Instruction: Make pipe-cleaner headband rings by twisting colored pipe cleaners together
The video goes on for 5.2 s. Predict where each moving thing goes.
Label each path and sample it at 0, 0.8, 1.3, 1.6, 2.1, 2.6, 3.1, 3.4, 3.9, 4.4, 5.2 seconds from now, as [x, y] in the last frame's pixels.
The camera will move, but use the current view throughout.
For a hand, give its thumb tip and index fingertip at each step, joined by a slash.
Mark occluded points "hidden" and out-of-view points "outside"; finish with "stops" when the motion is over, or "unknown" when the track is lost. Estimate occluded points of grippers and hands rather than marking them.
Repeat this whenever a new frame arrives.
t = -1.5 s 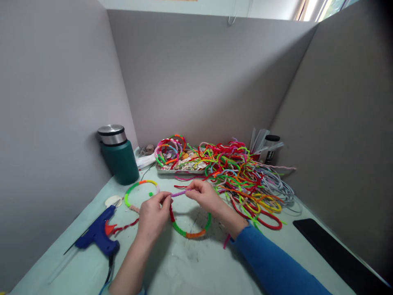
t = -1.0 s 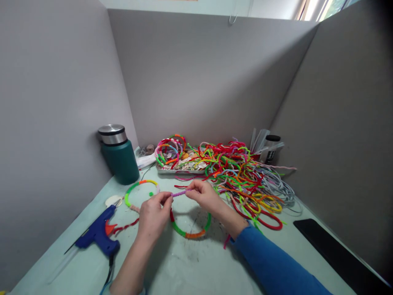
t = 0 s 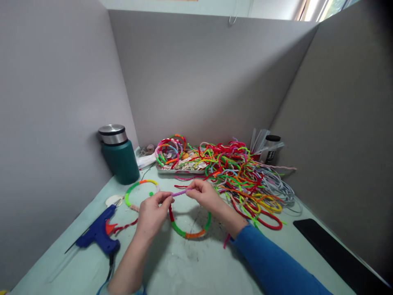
purple, pink, green, orange and red headband: [190, 215] [190, 215] [191, 216] [192, 217] [192, 217] [193, 219] [190, 219] [184, 209] [184, 208] [177, 199] [177, 184]
left hand: [171, 197]/[173, 196] [171, 196]/[172, 190] [171, 197]/[173, 196] [172, 198]/[174, 200] [174, 200]/[177, 202] [175, 199]/[177, 203] [173, 200]/[177, 200] [165, 198]/[169, 197] [172, 195]/[174, 195] [163, 189]/[163, 193] [169, 191]/[166, 192]
right hand: [186, 193]/[187, 193] [185, 193]/[187, 194] [186, 192]/[190, 193] [187, 192]/[190, 193] [186, 194]/[188, 195] [185, 194]/[188, 195] [184, 195]/[185, 196] [186, 192]/[186, 193] [186, 187]/[183, 191] [186, 186]/[187, 191] [189, 183]/[187, 186]

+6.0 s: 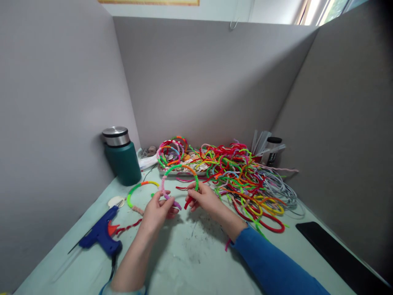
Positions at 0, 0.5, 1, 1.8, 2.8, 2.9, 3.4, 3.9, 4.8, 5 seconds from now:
purple, pink, green, orange and red headband: [180, 185] [180, 185] [180, 195] [178, 205] stops
blue hot glue gun: [101, 234] [101, 234] [101, 234] [101, 234] [92, 231] [92, 231] [92, 228] [91, 225] [80, 240] [78, 239]
left hand: [178, 196]/[171, 193] [182, 201]/[170, 188] [168, 200]/[169, 196] [118, 250]/[104, 241] [96, 243]/[99, 240] [97, 242]/[100, 240] [92, 236]/[95, 232] [83, 220]/[83, 221] [111, 241]/[112, 236] [111, 238]/[107, 233]
right hand: [187, 191]/[189, 189] [186, 192]/[188, 190] [190, 195]/[190, 192] [193, 202]/[190, 199] stops

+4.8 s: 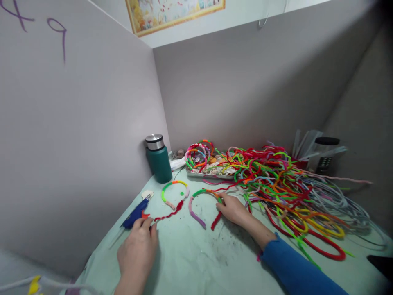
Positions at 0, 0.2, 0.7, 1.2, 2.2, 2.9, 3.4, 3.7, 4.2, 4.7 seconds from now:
purple, pink, green, orange and red headband: [206, 205] [206, 205] [206, 205] [206, 205] [206, 206] [210, 213] [208, 217] [212, 219] [216, 224] [215, 231]
left hand: [153, 223]/[153, 220] [153, 221]/[150, 217] [153, 209]/[147, 208] [149, 190]/[151, 184] unknown
right hand: [220, 204]/[218, 199] [220, 203]/[218, 199] [220, 203]/[218, 199] [219, 203]/[218, 199] [220, 203]/[217, 199] [216, 194]/[214, 200] [216, 198]/[218, 205] [216, 197]/[219, 204] [213, 200]/[216, 209] [212, 204]/[214, 209]

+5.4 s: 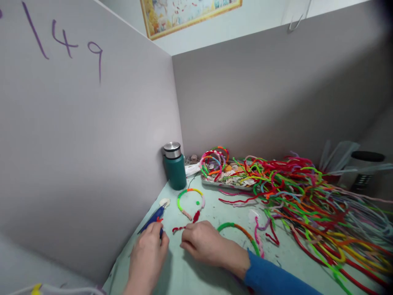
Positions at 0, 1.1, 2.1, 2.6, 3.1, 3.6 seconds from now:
purple, pink, green, orange and red headband: [236, 242] [236, 242] [236, 242] [236, 242] [236, 242] [238, 251]
blue hot glue gun: [154, 223] [157, 222] [161, 225] [165, 224] [163, 226] [163, 223]
left hand: [161, 233]/[163, 228] [138, 217]/[142, 217] [136, 252]/[147, 238] [142, 245]/[149, 236] [144, 244]/[145, 233] [159, 238]/[160, 228]
right hand: [184, 245]/[187, 245] [188, 253]/[190, 255] [191, 259]/[190, 261] [190, 259]/[190, 261] [208, 251]/[208, 254] [246, 230]/[243, 229]

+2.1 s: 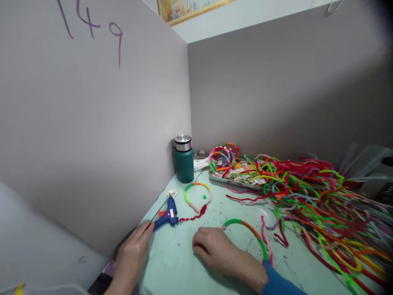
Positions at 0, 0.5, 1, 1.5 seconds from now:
purple, pink, green, orange and red headband: [244, 238] [244, 238] [244, 238] [245, 247]
left hand: [145, 236]/[155, 225] [151, 231]/[157, 223] [152, 230]/[153, 220] [167, 226]/[168, 217]
right hand: [198, 249]/[197, 251] [198, 249]/[197, 251] [216, 244]/[215, 247] [256, 227]/[252, 227]

